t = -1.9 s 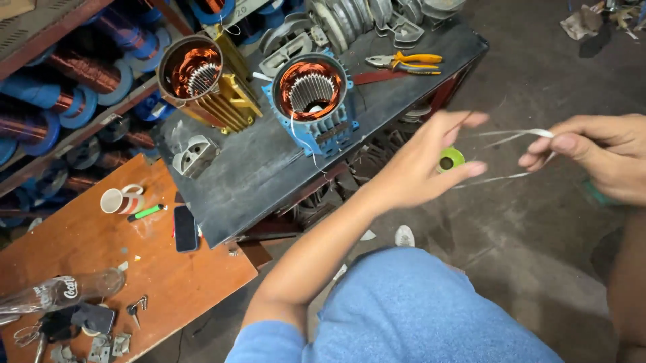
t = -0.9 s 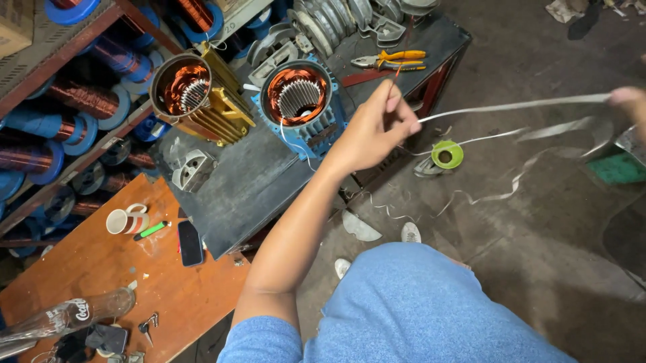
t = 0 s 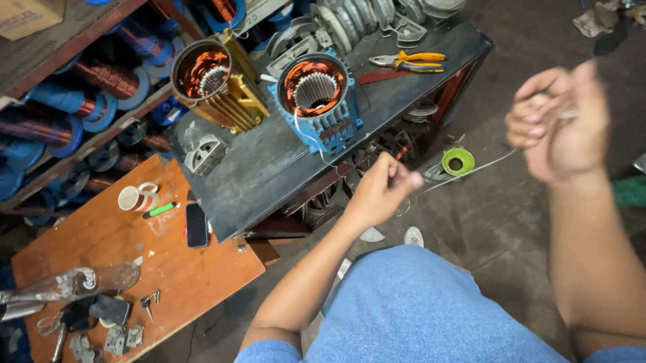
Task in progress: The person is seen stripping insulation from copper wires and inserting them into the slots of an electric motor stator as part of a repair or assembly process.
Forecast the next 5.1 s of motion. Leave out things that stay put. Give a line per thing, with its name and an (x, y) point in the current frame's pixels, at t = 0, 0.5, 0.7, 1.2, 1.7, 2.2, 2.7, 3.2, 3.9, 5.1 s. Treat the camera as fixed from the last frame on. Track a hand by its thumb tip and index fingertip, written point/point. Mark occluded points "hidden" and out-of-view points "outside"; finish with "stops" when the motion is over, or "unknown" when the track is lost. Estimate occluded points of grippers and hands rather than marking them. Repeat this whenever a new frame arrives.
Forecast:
folded copper wire: (402, 154) (411, 124) (406, 116) (413, 133) (405, 138) (403, 126) (404, 122) (426, 127) (432, 140) (412, 124)
white tying ribbon: (479, 167) (424, 154) (417, 152) (396, 160) (394, 163) (414, 157) (397, 160) (388, 152) (388, 155) (405, 166)
left hand: (421, 178)/(393, 179) (403, 166)/(416, 167) (402, 165)/(415, 163) (398, 175)/(396, 170) (392, 178)/(390, 183) (388, 175)/(387, 173) stops
right hand: (588, 64)/(530, 96) (441, 145)/(439, 145) (423, 151)/(425, 144) (403, 160)/(400, 158) (401, 165)/(401, 168) (417, 170)/(424, 161) (405, 168)/(410, 167) (398, 161)/(401, 139) (403, 171)/(394, 162) (419, 179)/(429, 171)

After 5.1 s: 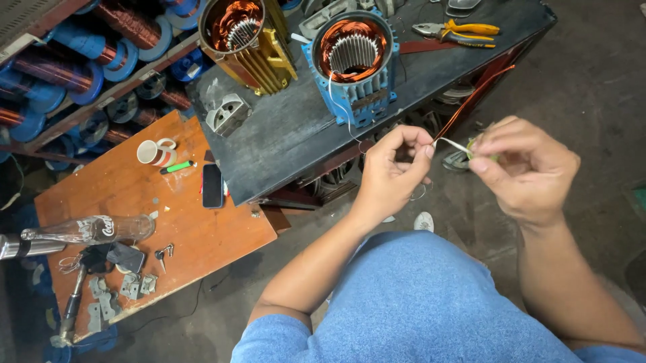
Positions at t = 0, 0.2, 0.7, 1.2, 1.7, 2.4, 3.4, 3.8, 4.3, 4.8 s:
folded copper wire: (470, 98) (473, 97) (493, 114) (503, 126) (499, 134) (398, 150) (378, 108) (378, 71) (338, 36) (385, 0)
white tying ribbon: (454, 144) (458, 148) (454, 149) (449, 152) (447, 151) (402, 162) hidden hidden hidden (410, 41)
left hand: (430, 149)/(432, 146) (436, 149)/(438, 149) (437, 157)/(438, 154) (438, 159)/(442, 154) (432, 157)/(436, 154) (367, 115)/(388, 120) (348, 106)/(345, 102) (380, 85)/(370, 94) (312, 62)/(330, 50) (363, 39)/(372, 46)
right hand: (468, 160)/(482, 152) (466, 171)/(474, 162) (454, 158)/(496, 113) (453, 150)/(455, 138) (472, 146)/(466, 137) (421, 153)/(415, 151) (434, 114)/(428, 112) (381, 70)/(386, 72) (337, 17)/(365, 30) outside

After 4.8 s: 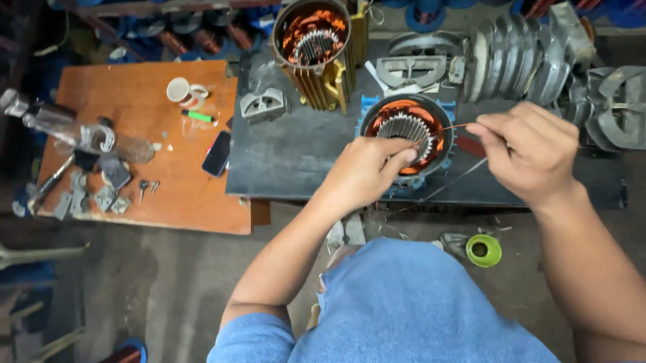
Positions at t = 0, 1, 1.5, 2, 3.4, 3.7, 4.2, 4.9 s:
folded copper wire: (454, 127) (483, 165) (481, 139) (489, 186) (543, 211) (545, 212) (524, 201) (284, 165)
white tying ribbon: (454, 179) (538, 242) (521, 220) (498, 247) (553, 288) (556, 289) (545, 279) (317, 186)
white cylindrical capacitor: (392, 154) (392, 154) (392, 154) (392, 154) hidden hidden hidden (252, 149)
left hand: (410, 151)/(418, 155) (382, 146)/(399, 141) (392, 139)/(406, 138) (397, 132)/(403, 128) (424, 147)/(448, 146) (422, 146)/(446, 149) (389, 142)/(418, 147) (250, 170)/(242, 150)
right hand: (469, 123)/(482, 125) (541, 137)/(526, 118) (453, 118)/(450, 125) (449, 133)/(439, 138) (517, 182)/(520, 184) (517, 182)/(520, 182) (500, 178)/(501, 179) (280, 152)/(254, 133)

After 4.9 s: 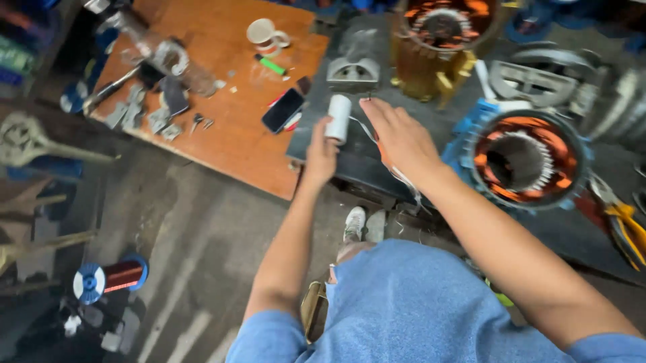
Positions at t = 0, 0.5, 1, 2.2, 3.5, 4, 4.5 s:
blue motor stator: (520, 159) (520, 159) (520, 159) (515, 177) (513, 170) (514, 166) (519, 168)
folded copper wire: (382, 149) (365, 168) (372, 163) stops
white tying ribbon: (404, 182) (371, 162) stops
white cylindrical capacitor: (338, 119) (350, 132) stops
left hand: (328, 140)/(328, 117) (336, 158)/(336, 133) (442, 146)/(447, 129) (474, 128)/(472, 135) (475, 132)/(464, 160) (453, 138)/(451, 148) (454, 138)/(450, 159)
right hand: (383, 134)/(366, 106) (372, 148)/(367, 116) (618, 183)/(618, 169) (580, 184)/(578, 172) (526, 191)/(526, 206) (580, 163)/(571, 163) (590, 188)/(565, 180)

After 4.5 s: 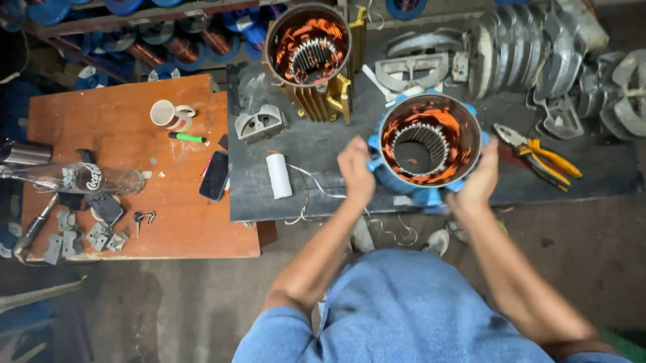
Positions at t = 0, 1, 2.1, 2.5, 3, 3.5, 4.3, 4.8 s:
blue motor stator: (428, 147) (413, 154) stops
left hand: (361, 145)/(367, 164) (348, 127)/(359, 150) (375, 134)/(377, 126) (402, 143)/(411, 123) (431, 153)/(440, 114) (394, 127)/(394, 116) (280, 227)/(277, 220) (290, 228)/(273, 218)
right hand: (491, 140)/(472, 139) (452, 155)/(464, 116) (497, 149)/(485, 130) (500, 164)/(496, 156) (503, 168)/(499, 164) (550, 161)/(548, 155) unknown

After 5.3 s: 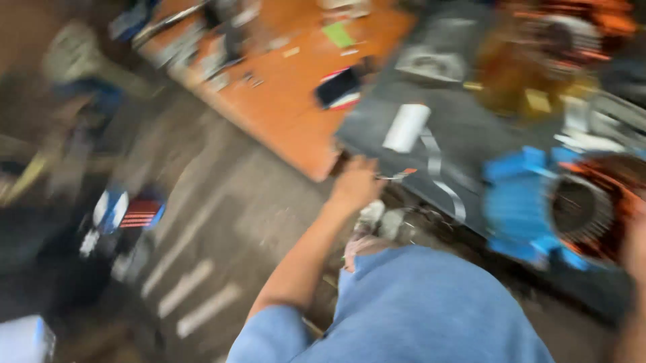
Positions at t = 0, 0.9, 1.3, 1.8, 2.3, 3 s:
blue motor stator: (560, 207) (560, 207) (560, 207) (535, 205) (554, 212) (596, 211)
dark red sandpaper strip: (645, 263) (645, 263) (645, 263) (645, 263) (645, 263) outside
left hand: (384, 181)/(376, 165) (460, 188)/(463, 173) (635, 207)/(641, 187) (626, 238)/(622, 220) outside/(644, 219) outside
right hand: (635, 205)/(616, 187) outside outside outside outside outside

